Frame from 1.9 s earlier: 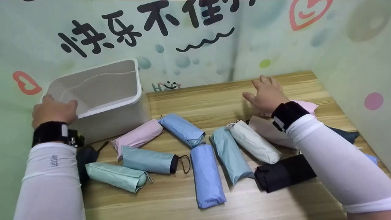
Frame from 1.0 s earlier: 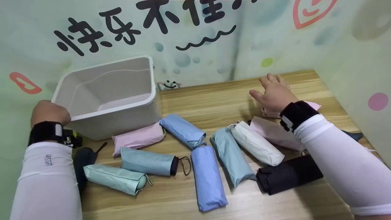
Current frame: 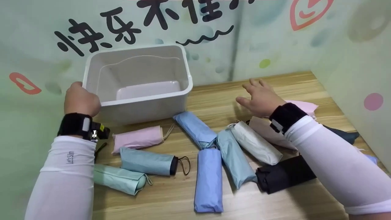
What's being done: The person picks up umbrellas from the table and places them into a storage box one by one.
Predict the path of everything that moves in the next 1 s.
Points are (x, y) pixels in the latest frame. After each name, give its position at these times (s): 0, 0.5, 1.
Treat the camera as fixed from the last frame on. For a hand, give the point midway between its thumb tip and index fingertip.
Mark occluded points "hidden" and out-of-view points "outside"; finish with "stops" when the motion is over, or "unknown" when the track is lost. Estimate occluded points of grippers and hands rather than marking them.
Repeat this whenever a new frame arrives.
white plastic storage box: (139, 86) (165, 77) hidden
left hand: (89, 87) (115, 81) unknown
right hand: (239, 87) (239, 75) unknown

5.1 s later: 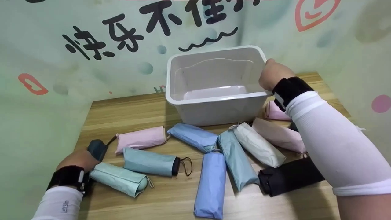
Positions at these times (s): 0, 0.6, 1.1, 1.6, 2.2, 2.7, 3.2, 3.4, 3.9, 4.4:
dark green folded umbrella: (93, 156) (89, 129) (122, 85) (169, 60) (189, 73) (192, 73) (194, 75) (196, 76) (214, 93) (214, 93)
left hand: (92, 153) (84, 121) (115, 65) (158, 35) (183, 57) (187, 62) (189, 66) (190, 67) stops

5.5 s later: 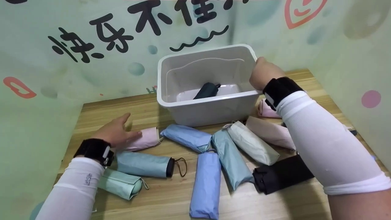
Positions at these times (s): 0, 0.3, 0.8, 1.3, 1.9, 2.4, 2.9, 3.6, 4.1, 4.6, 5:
light pink folded umbrella: (141, 139) (139, 140) (140, 135) (140, 134) (127, 109) (124, 91) (152, 76) (175, 68) (183, 69) (188, 71) (189, 74)
left hand: (136, 118) (136, 132) (139, 131) (136, 131) (124, 110) (121, 85) (149, 64) (168, 56) (177, 61) (182, 66) (183, 68)

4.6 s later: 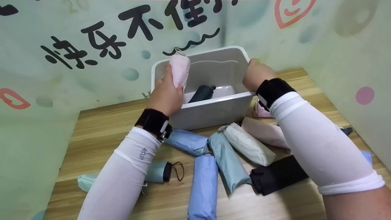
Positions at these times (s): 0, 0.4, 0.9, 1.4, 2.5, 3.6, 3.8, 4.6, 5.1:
light pink folded umbrella: (180, 75) (181, 78) (181, 78) (181, 82) (181, 98) stops
left hand: (174, 70) (175, 72) (177, 73) (181, 77) (179, 81) (180, 84) (174, 87) (134, 123) (139, 144)

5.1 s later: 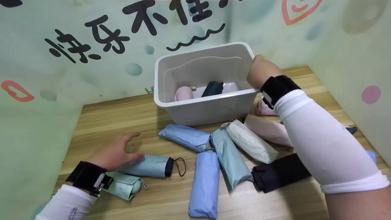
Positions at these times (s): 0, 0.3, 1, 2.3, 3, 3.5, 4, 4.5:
teal folded umbrella with black handle: (146, 166) (146, 166) (147, 165) (151, 161) (152, 157) (155, 149) (156, 137) (155, 117)
left hand: (142, 139) (143, 146) (148, 156) (152, 157) (152, 153) (155, 145) (158, 134) (158, 107)

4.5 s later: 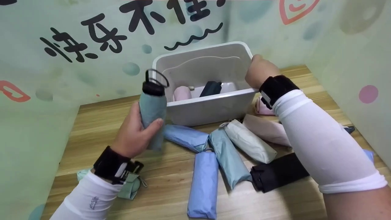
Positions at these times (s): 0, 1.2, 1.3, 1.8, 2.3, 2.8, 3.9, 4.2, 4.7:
teal folded umbrella with black handle: (153, 116) (168, 66) (168, 66) (173, 68) (176, 71) (178, 72) (180, 74) (181, 75) (196, 88)
left hand: (155, 107) (164, 56) (165, 56) (169, 62) (169, 62) (171, 63) (175, 66) (176, 68) (179, 74)

